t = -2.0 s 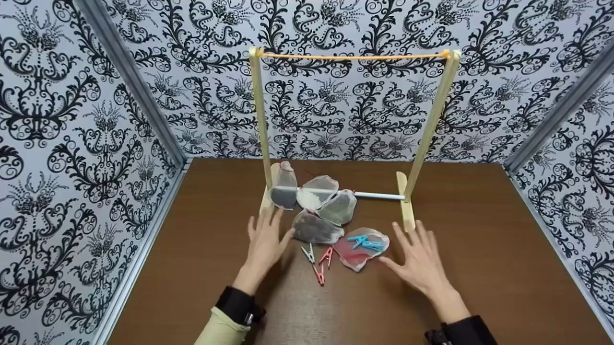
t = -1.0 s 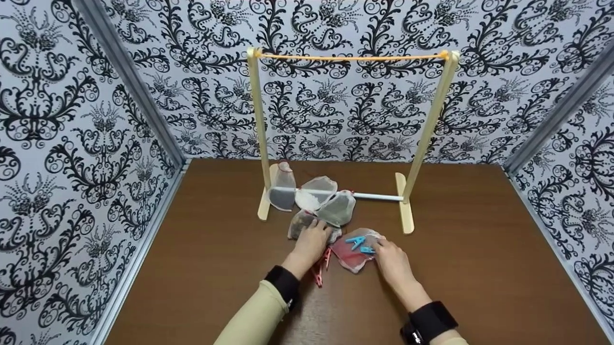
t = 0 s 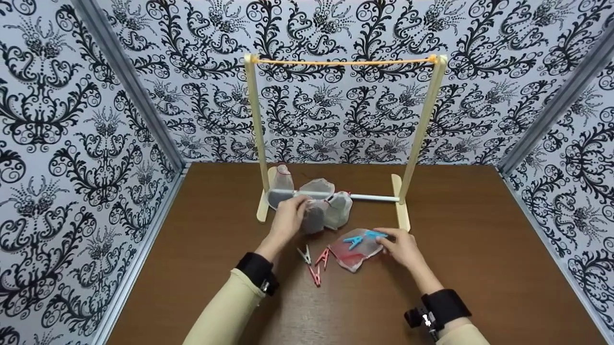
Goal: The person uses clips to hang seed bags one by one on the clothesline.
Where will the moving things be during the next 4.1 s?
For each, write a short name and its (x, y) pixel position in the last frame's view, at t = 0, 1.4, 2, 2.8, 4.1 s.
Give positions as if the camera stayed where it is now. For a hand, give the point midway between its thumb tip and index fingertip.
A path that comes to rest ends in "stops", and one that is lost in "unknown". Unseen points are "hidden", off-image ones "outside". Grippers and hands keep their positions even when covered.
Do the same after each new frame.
mesh bag of dark brown seeds: (313, 217) (310, 219) (309, 217) (299, 162) (287, 97)
blue clothespin: (376, 235) (358, 247) (368, 232) (350, 156) (297, 63)
left hand: (312, 205) (309, 213) (308, 207) (299, 145) (279, 71)
right hand: (377, 237) (366, 251) (374, 237) (359, 156) (304, 60)

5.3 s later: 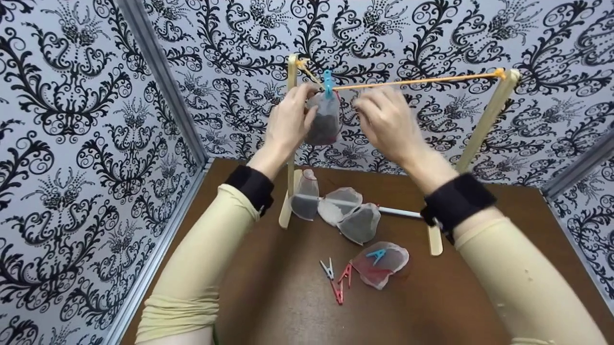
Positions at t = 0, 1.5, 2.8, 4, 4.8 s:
mesh bag of red seeds: (380, 265) (378, 270) (384, 262) (366, 218) (367, 144)
blue clothespin: (376, 255) (377, 260) (419, 265) hidden (397, 163)
left hand: (318, 101) (377, 277) (379, 266) (367, 216) (369, 135)
right hand: (358, 110) (389, 262) (423, 261) (403, 252) (402, 164)

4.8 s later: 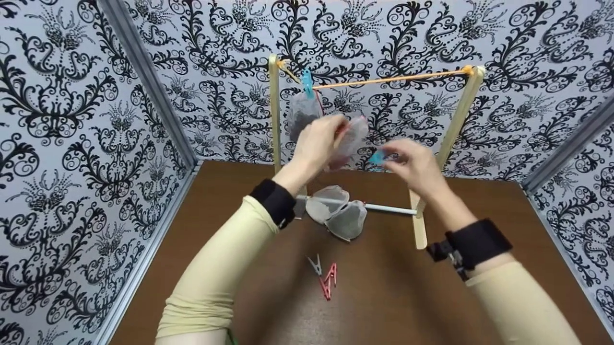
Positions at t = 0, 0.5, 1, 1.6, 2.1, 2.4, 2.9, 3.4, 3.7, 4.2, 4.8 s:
mesh bag of red seeds: (349, 141) (336, 120) (333, 112) (330, 111) (335, 114) (340, 116) (344, 122) stops
mesh bag of green seeds: (347, 220) (347, 220) (347, 220) (347, 220) (347, 220) (347, 220) (347, 220) (352, 228) (360, 241) (361, 246) (365, 246)
blue clothespin: (378, 158) (369, 90) (356, 81) (354, 85) stops
red clothespin: (332, 273) (332, 273) (332, 273) (332, 273) (332, 273) (332, 273) (332, 273) (332, 273) (332, 274) (334, 251) (346, 248)
left hand: (349, 131) (336, 102) (333, 96) (332, 91) (338, 97) (334, 100) (336, 187) (334, 276) (334, 271) (330, 251) (346, 251)
right hand: (382, 159) (374, 91) (363, 81) (358, 83) (360, 84) (374, 102) (356, 207) (354, 252) (357, 265) (357, 273) (363, 259)

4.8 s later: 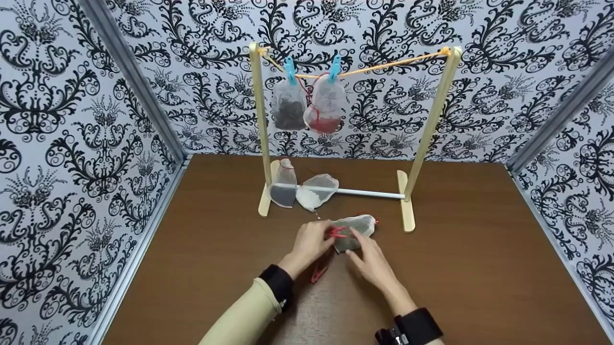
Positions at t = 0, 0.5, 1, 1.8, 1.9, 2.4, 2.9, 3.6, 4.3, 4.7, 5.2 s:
mesh bag of green seeds: (354, 230) (357, 227) (349, 227) (357, 216) (348, 222) (347, 204) (359, 149) (355, 103) (359, 104) (364, 119) (361, 115)
red clothespin: (336, 233) (359, 234) (393, 229) (387, 238) (387, 238) (384, 224) (385, 129) (377, 65) (374, 75) (374, 85) (371, 80)
left hand: (336, 236) (360, 237) (372, 247) (362, 225) (357, 216) (353, 191) (362, 133) (352, 82) (360, 80) (358, 96) (345, 168)
right hand: (353, 243) (366, 239) (400, 236) (397, 242) (396, 242) (393, 226) (400, 134) (389, 62) (379, 74) (371, 83) (372, 131)

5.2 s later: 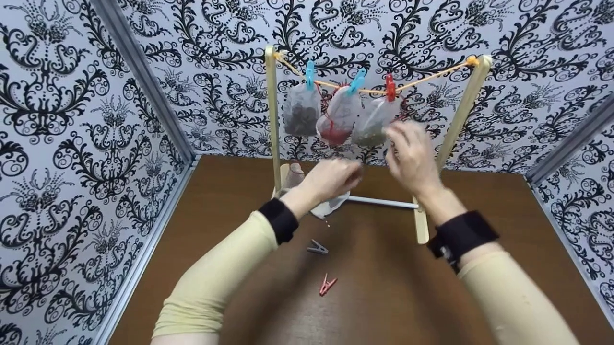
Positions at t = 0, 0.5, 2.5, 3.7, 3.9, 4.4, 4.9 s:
mesh bag of white seeds: (332, 204) (332, 204) (336, 229) (344, 217) (346, 215) (386, 187) (404, 148)
red clothespin: (327, 285) (327, 285) (370, 249) (381, 239) (397, 215) (420, 148) (441, 81)
left hand: (359, 179) (332, 228) (351, 245) unknown
right hand: (390, 141) (329, 276) (375, 253) (388, 244) (404, 222) (435, 153) (456, 85)

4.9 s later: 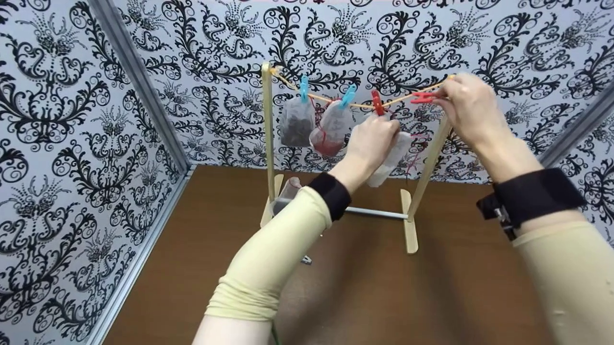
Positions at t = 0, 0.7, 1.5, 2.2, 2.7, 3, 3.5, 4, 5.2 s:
mesh bag of white seeds: (390, 158) (398, 133) stops
mesh bag of fine black seeds: (287, 195) (287, 195) (287, 195) (287, 195) (287, 195) (287, 195) (292, 193) (294, 214) (297, 229)
gray clothespin: (306, 260) (306, 260) (306, 260) (306, 260) (306, 260) (306, 260) (306, 260) (306, 266) (359, 271)
left hand: (395, 135) (401, 104) (404, 98) (399, 104) (384, 124) (349, 152) (305, 209) (306, 230) (307, 241)
right hand: (437, 101) (436, 89) (427, 92) (414, 97) (421, 86) (413, 117) (329, 232) (316, 276) (360, 270)

